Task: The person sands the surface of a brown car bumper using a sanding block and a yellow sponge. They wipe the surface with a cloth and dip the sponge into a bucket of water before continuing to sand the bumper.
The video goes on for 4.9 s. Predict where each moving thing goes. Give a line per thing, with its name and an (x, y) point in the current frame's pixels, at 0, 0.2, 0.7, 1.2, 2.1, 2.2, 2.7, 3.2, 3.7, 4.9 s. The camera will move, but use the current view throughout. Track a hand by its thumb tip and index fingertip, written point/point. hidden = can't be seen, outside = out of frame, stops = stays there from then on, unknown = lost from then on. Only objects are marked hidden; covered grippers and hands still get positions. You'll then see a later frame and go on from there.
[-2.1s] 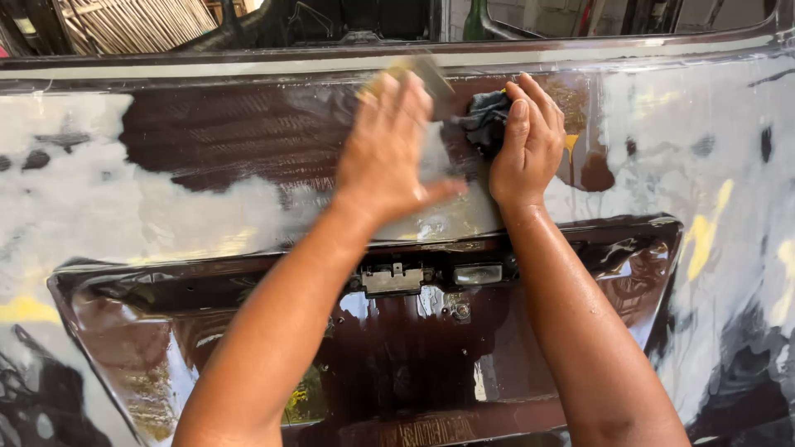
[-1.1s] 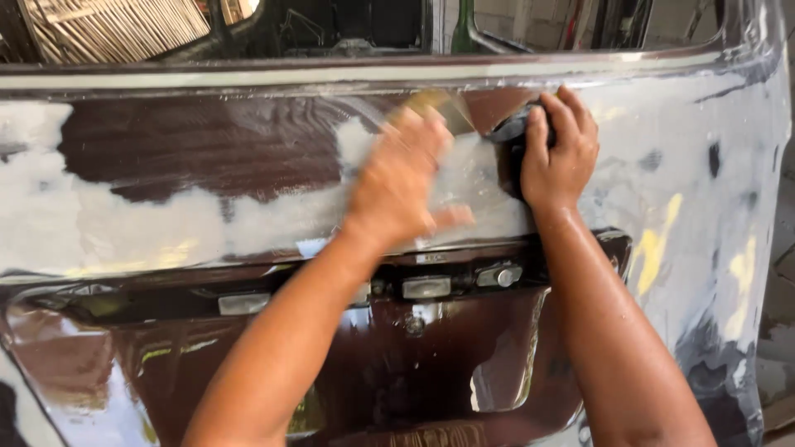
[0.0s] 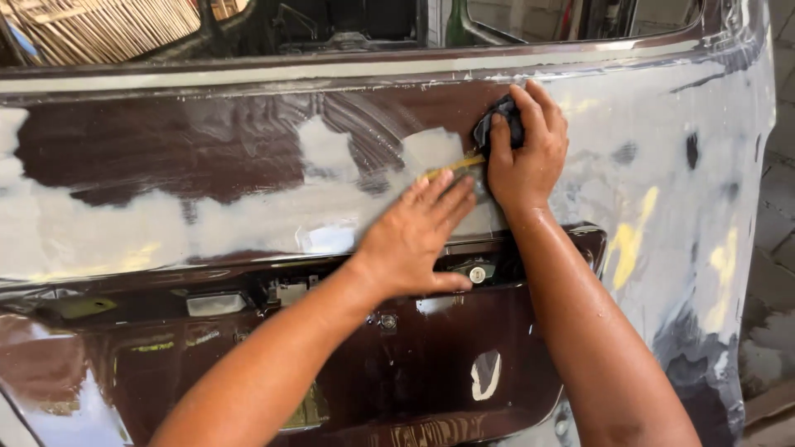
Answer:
sanding block wrapped in sandpaper: (457, 176) (376, 78) (471, 167) (457, 139) (453, 71) (486, 134) (498, 163) (469, 85) (448, 72) (379, 84)
dark gray cloth bunched with yellow sponge: (499, 124) (500, 125) (510, 126) (515, 125) (551, 120) (552, 120) (547, 119) (544, 125) (547, 129) (541, 124)
left hand: (472, 289)/(470, 190) (454, 178)/(394, 82) (499, 266)/(475, 163) (490, 252)/(462, 148) (492, 157)/(463, 78) (513, 237)/(502, 150) (506, 259)/(505, 184) (487, 163)/(474, 86) (500, 150)/(457, 79) (454, 171)/(387, 95)
right hand: (499, 119)/(516, 88) (500, 117)/(515, 87) (516, 120)/(519, 95) (518, 119)/(525, 94) (565, 116)/(560, 94) (566, 118)/(563, 92) (560, 119)/(559, 95) (558, 124)/(558, 100) (562, 123)/(560, 102) (556, 119)/(555, 97)

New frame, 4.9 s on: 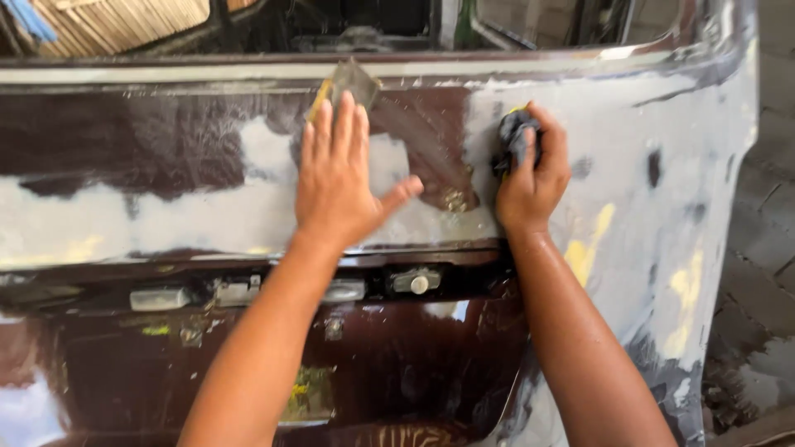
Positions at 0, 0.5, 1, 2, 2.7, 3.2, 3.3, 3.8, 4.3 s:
sanding block wrapped in sandpaper: (345, 92) (447, 193) (454, 200) (452, 132) (444, 81) (439, 143) (464, 184) (450, 76) (465, 183)
left hand: (421, 183)/(356, 102) (482, 321)/(450, 209) (464, 307)/(447, 206) (483, 243)/(460, 145) (487, 181)/(449, 88) (478, 268)/(450, 166) (474, 281)/(463, 188) (470, 169)/(467, 97) (472, 288)/(476, 210)

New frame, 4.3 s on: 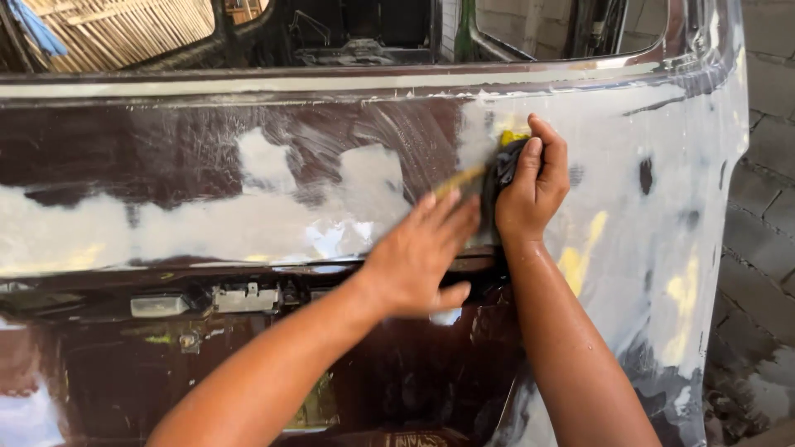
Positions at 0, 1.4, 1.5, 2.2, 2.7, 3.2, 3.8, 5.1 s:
sanding block wrapped in sandpaper: (460, 189) (96, 105) (86, 101) (87, 93) (165, 78) (365, 124) (293, 57) (475, 156)
dark gray cloth bunched with yellow sponge: (511, 158) (152, 132) (229, 116) (291, 141) (447, 117) (459, 118) (464, 125) (532, 132)
left hand: (467, 293)/(471, 215) (151, 170)/(111, 114) (143, 175)/(102, 116) (162, 161)/(113, 108) (286, 150)/(227, 96) (413, 227)/(373, 143) (386, 157)/(335, 77) (464, 240)/(465, 162)
right hand: (537, 140)/(533, 120) (180, 153)/(142, 107) (247, 132)/(208, 91) (318, 164)/(286, 125) (446, 127)/(464, 85) (454, 134)/(473, 89) (460, 143)/(474, 102) (525, 134)/(543, 107)

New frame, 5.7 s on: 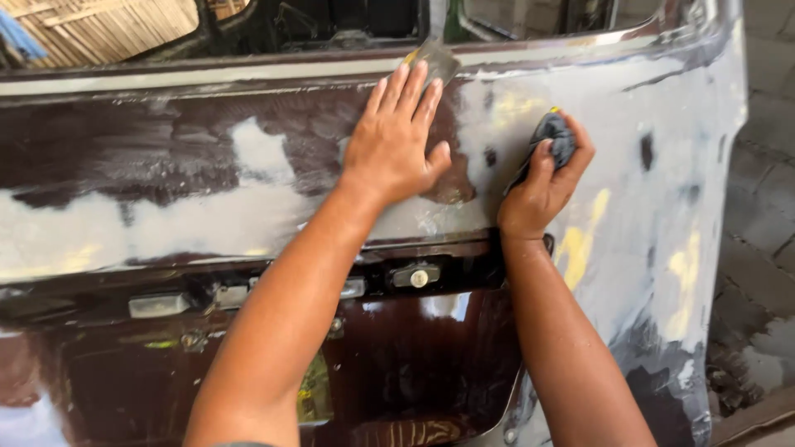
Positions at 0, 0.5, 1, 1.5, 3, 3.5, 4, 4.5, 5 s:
sanding block wrapped in sandpaper: (430, 66) (444, 101) (461, 174) (446, 92) (336, 135) (184, 123) (83, 129) (183, 97) (179, 108)
dark gray cloth bunched with yellow sponge: (553, 140) (543, 138) (537, 137) (533, 135) (483, 142) (290, 102) (326, 127) (442, 121) (439, 121)
left hand: (452, 165)/(446, 90) (465, 194)/(454, 115) (462, 253)/(448, 165) (452, 166)/(450, 107) (367, 231)/(347, 151) (237, 201)/(200, 138) (158, 198)/(103, 145) (261, 166)/(214, 105) (285, 150)/(219, 104)
right hand: (547, 143)/(564, 118) (539, 143)/(557, 116) (527, 142)/(541, 115) (525, 138)/(538, 114) (476, 151)/(490, 113) (297, 112)/(292, 62) (332, 144)/(312, 94) (437, 129)/(454, 85) (432, 130)/(450, 90)

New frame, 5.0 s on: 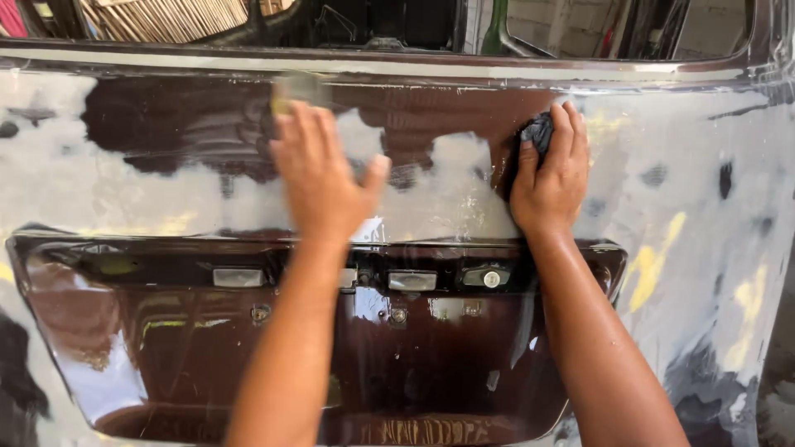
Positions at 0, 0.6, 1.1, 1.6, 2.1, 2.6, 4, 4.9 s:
sanding block wrapped in sandpaper: (298, 97) (483, 142) (466, 139) (332, 67) (314, 110) (458, 165) (430, 61) (366, 122)
dark gray cloth bunched with yellow sponge: (538, 134) (545, 135) (543, 137) (568, 135) (556, 138) (551, 138) (614, 147) (527, 150)
left hand: (389, 147)/(331, 96) (485, 226)/(483, 160) (478, 226)/(458, 155) (381, 126)/(347, 71) (386, 170)/(334, 120) (480, 234)/(430, 166) (477, 129)/(463, 74) (424, 183)/(387, 134)
right hand: (529, 142)/(557, 105) (536, 142)/(562, 109) (533, 143)/(560, 110) (558, 141)/(587, 109) (546, 146)/(575, 109) (543, 145)/(572, 108) (605, 151)/(630, 125) (520, 160)/(545, 119)

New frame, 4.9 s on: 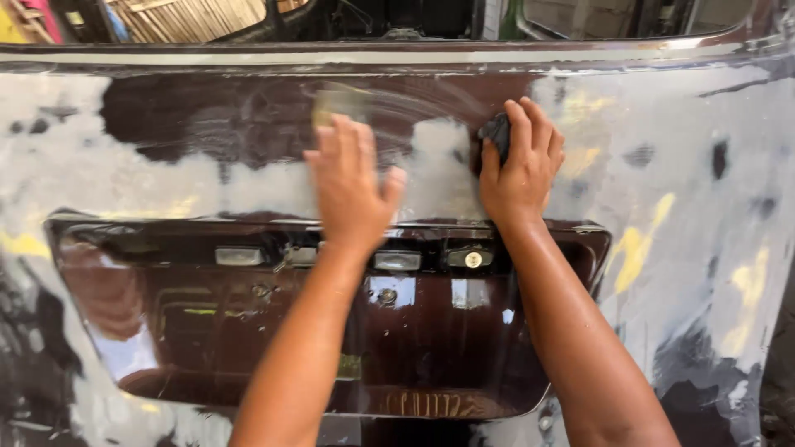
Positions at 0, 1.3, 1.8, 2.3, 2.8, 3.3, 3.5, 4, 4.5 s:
sanding block wrapped in sandpaper: (340, 112) (269, 139) (368, 129) (486, 148) (519, 184) (433, 92) (546, 177) (459, 71) (553, 107)
dark gray cloth bunched with yellow sponge: (497, 134) (351, 114) (572, 129) (570, 123) (570, 130) (584, 135) (588, 138) (588, 143) (593, 144)
left hand: (397, 168)/(362, 122) (305, 203)/(279, 159) (413, 202)/(386, 143) (529, 233)/(495, 164) (541, 276)/(524, 198) (502, 192)/(463, 120) (563, 259)/(547, 178) (486, 132)/(470, 79) (555, 192)/(558, 120)
right hand: (492, 144)/(510, 102) (333, 137)/(344, 90) (564, 137)/(598, 102) (564, 131)/(588, 95) (567, 135)/(581, 102) (591, 133)/(595, 106) (597, 134)/(598, 107) (591, 137)/(596, 112) (599, 137)/(606, 112)

